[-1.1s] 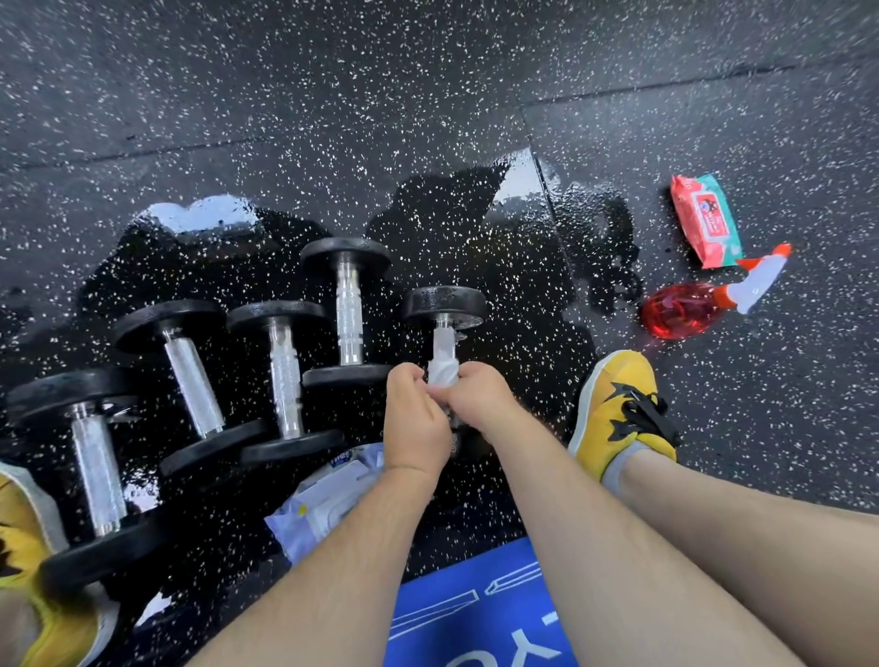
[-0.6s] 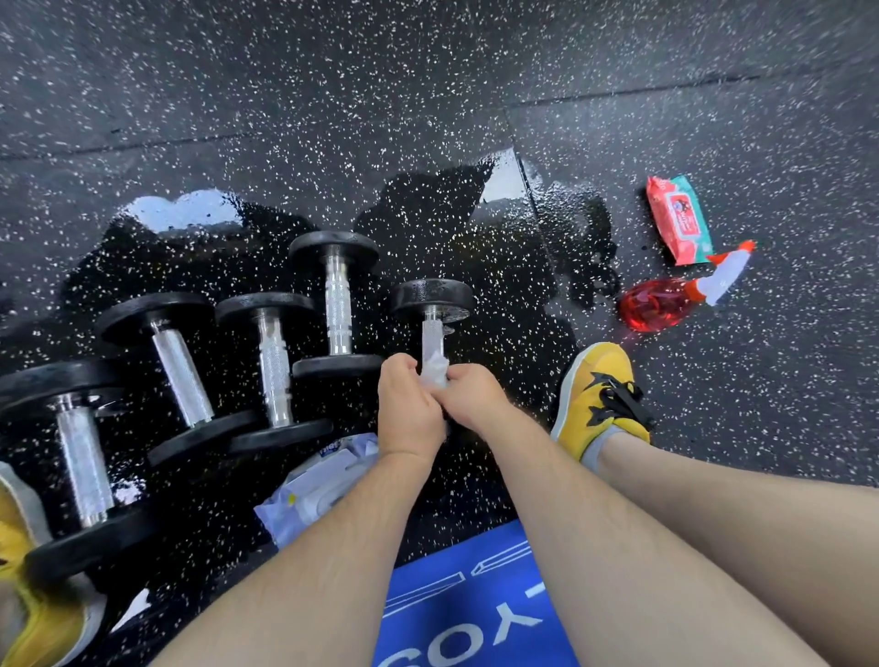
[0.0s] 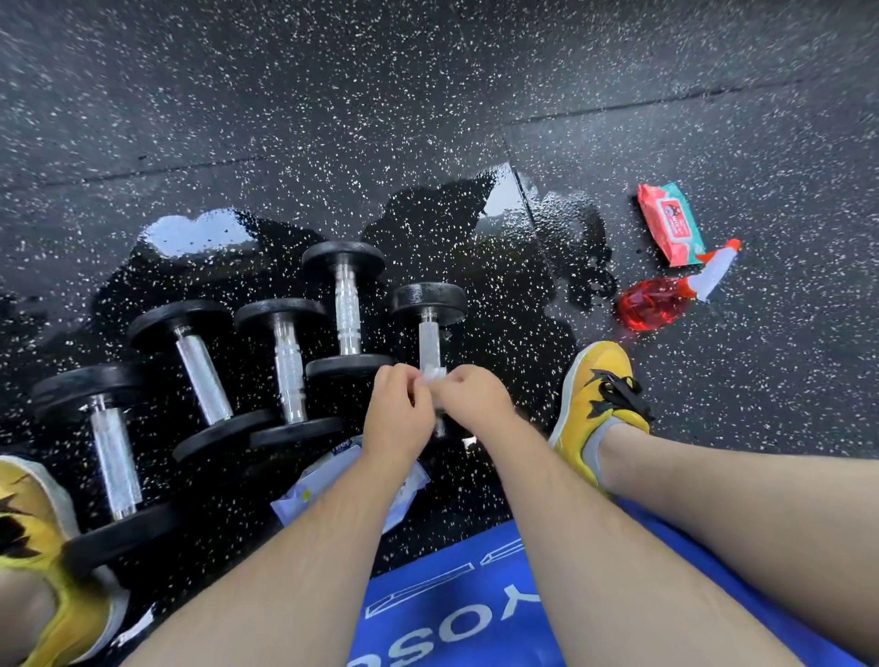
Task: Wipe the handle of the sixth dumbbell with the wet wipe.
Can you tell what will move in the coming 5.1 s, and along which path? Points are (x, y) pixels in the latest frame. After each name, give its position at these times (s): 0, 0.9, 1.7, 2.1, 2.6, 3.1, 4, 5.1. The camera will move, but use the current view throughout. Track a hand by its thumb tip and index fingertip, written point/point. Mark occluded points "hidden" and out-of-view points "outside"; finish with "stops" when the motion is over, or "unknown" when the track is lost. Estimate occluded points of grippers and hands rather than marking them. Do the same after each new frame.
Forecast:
white wet wipe: (434, 375) (433, 381) (433, 367) (432, 372) (431, 379) (430, 386) (420, 384) (296, 285)
left hand: (418, 381)/(424, 388) (418, 387)/(419, 390) (438, 389)/(418, 376) (437, 380)/(429, 371) (438, 395)/(456, 387) (407, 395)/(420, 385) (408, 401)/(409, 412) (310, 325)/(293, 286)
right hand: (436, 379)/(446, 396) (427, 348)/(437, 355) (430, 339)/(449, 357) (432, 346)/(446, 358) (422, 347)/(441, 362) (422, 361)/(427, 368) (434, 377)/(429, 378) (320, 314)/(306, 297)

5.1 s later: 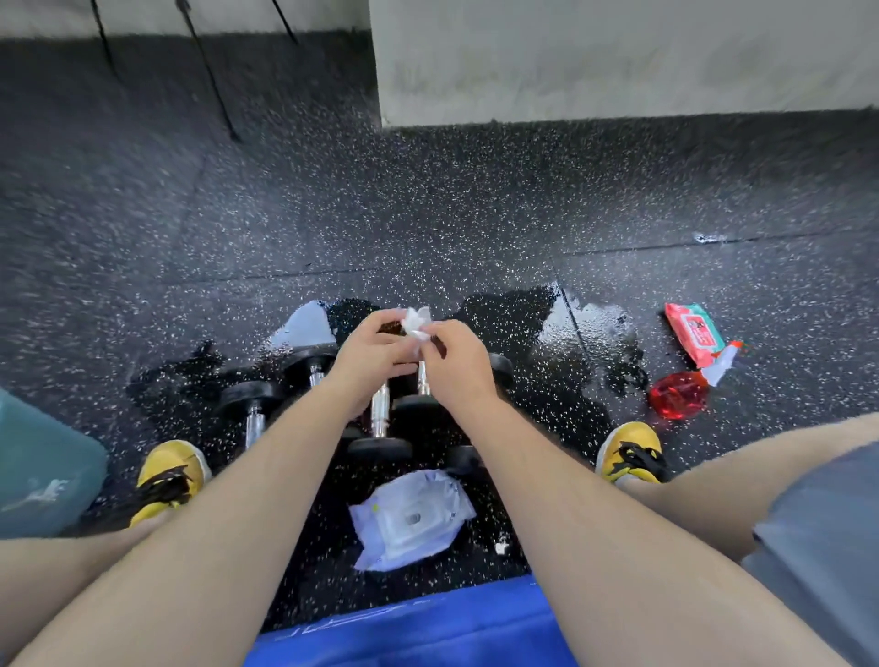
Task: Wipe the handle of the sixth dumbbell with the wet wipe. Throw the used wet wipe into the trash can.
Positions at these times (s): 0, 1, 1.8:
white wet wipe: (416, 323) (224, 123) outside
left hand: (420, 345)/(415, 323) (212, 142)/(226, 146) outside
right hand: (425, 341)/(418, 333) (213, 124)/(209, 120) outside

